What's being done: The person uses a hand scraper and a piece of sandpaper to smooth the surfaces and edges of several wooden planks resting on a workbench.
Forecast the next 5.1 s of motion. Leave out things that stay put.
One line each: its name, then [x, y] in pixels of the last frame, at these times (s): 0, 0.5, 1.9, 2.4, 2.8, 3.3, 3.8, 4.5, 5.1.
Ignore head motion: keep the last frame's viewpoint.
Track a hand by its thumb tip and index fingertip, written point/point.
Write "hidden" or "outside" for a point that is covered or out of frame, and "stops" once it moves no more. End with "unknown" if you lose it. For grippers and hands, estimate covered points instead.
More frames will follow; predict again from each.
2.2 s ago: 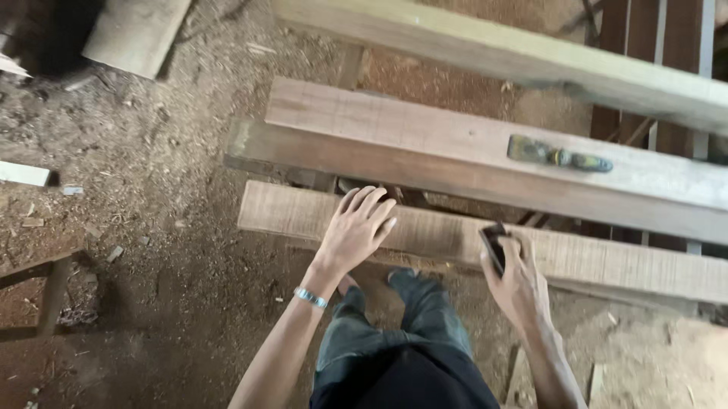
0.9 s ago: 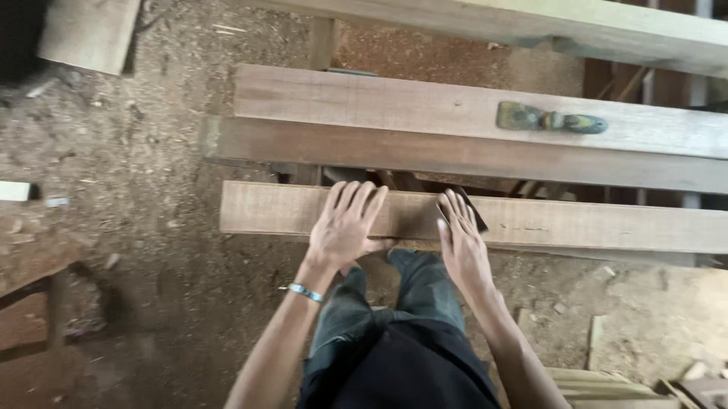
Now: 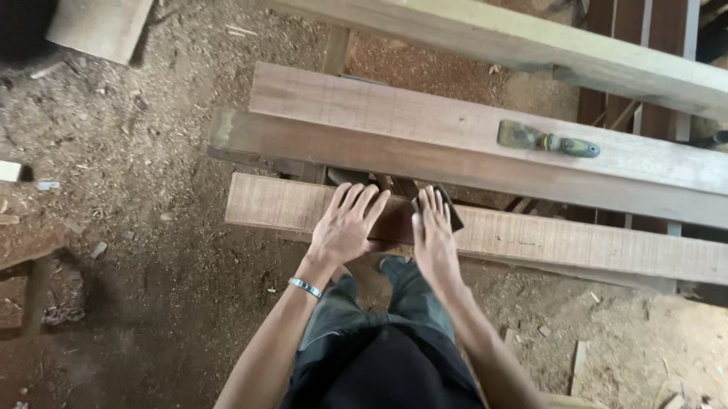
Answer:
dark sandpaper piece: [441, 210] [440, 226] [461, 212] [455, 226] [448, 220] [444, 239] [446, 245] [442, 221] [448, 239]
left hand: [377, 244]/[385, 192] [384, 244]/[387, 189] [394, 249]/[389, 190] [396, 249]/[390, 191] [397, 248]/[391, 191] [398, 247]/[391, 190] [394, 249]/[389, 192] [391, 238]/[391, 189] [396, 244]/[391, 191]
right hand: [419, 226]/[427, 200] [421, 225]/[429, 200] [441, 233]/[445, 211] [442, 248]/[441, 223] [432, 239]/[441, 213] [429, 248]/[430, 223] [428, 253]/[423, 229] [430, 236]/[432, 214] [430, 249]/[429, 226]

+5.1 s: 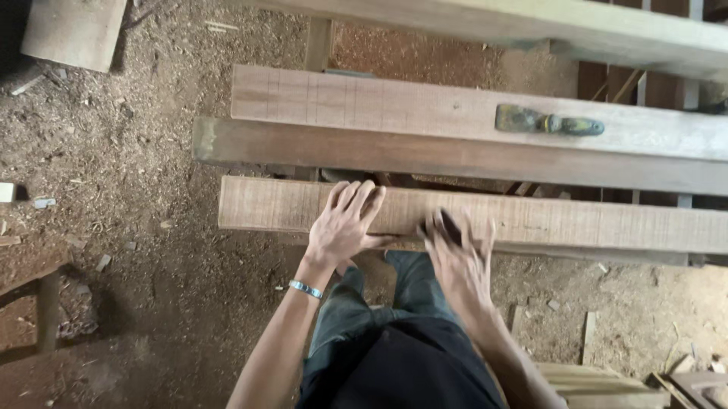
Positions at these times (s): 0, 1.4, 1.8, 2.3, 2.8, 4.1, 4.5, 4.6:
dark sandpaper piece: [442, 228] [425, 227] [424, 219] [433, 236] [443, 221] [451, 217] [449, 241] [420, 219]
left hand: [389, 237]/[380, 183] [379, 232]/[380, 190] [380, 236]/[379, 191] [388, 240]/[376, 190] [387, 238]/[375, 190] [361, 200]/[367, 195] [461, 233]/[455, 210] [437, 229]/[425, 203]
right hand: [425, 239]/[422, 216] [418, 239]/[408, 218] [424, 245]/[407, 221] [422, 245]/[411, 224] [433, 227]/[428, 203] [476, 203]/[450, 200] [472, 222]/[457, 220] [490, 213]/[479, 210]

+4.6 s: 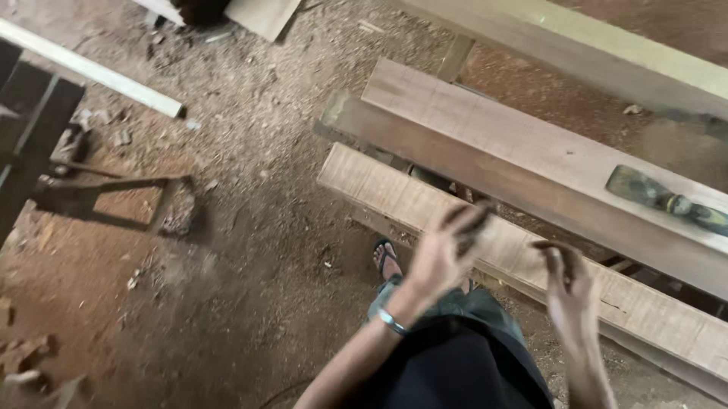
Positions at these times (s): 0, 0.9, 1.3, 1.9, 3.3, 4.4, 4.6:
dark sandpaper piece: [472, 227] [513, 261] [477, 249] [458, 232] [516, 264] [483, 250] [436, 224]
left hand: [484, 242]/[483, 215] [521, 284]/[526, 250] [479, 265]/[503, 243] [478, 248]/[483, 226] [522, 272]/[532, 255] [467, 244]/[481, 228] [463, 237]/[460, 225]
right hand: [553, 256]/[542, 251] [561, 250]/[563, 236] [569, 252]/[565, 235] [569, 254]/[565, 231] [564, 254]/[562, 232] stops

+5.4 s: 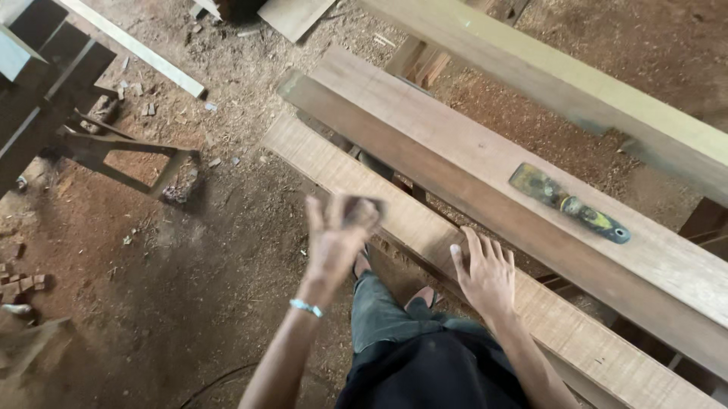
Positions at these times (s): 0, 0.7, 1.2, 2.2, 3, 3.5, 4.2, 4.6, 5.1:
dark sandpaper piece: [362, 211] [352, 193] [326, 185] [309, 159] [319, 153] [401, 202] [330, 171] [347, 179] [330, 172]
left hand: [365, 211]/[366, 200] [354, 206]/[343, 192] [348, 202]/[312, 185] [333, 153]/[311, 145] [348, 163]/[299, 159] [396, 206]/[396, 187] [340, 185]/[351, 179] [356, 200]/[361, 189] [345, 181]/[340, 164]

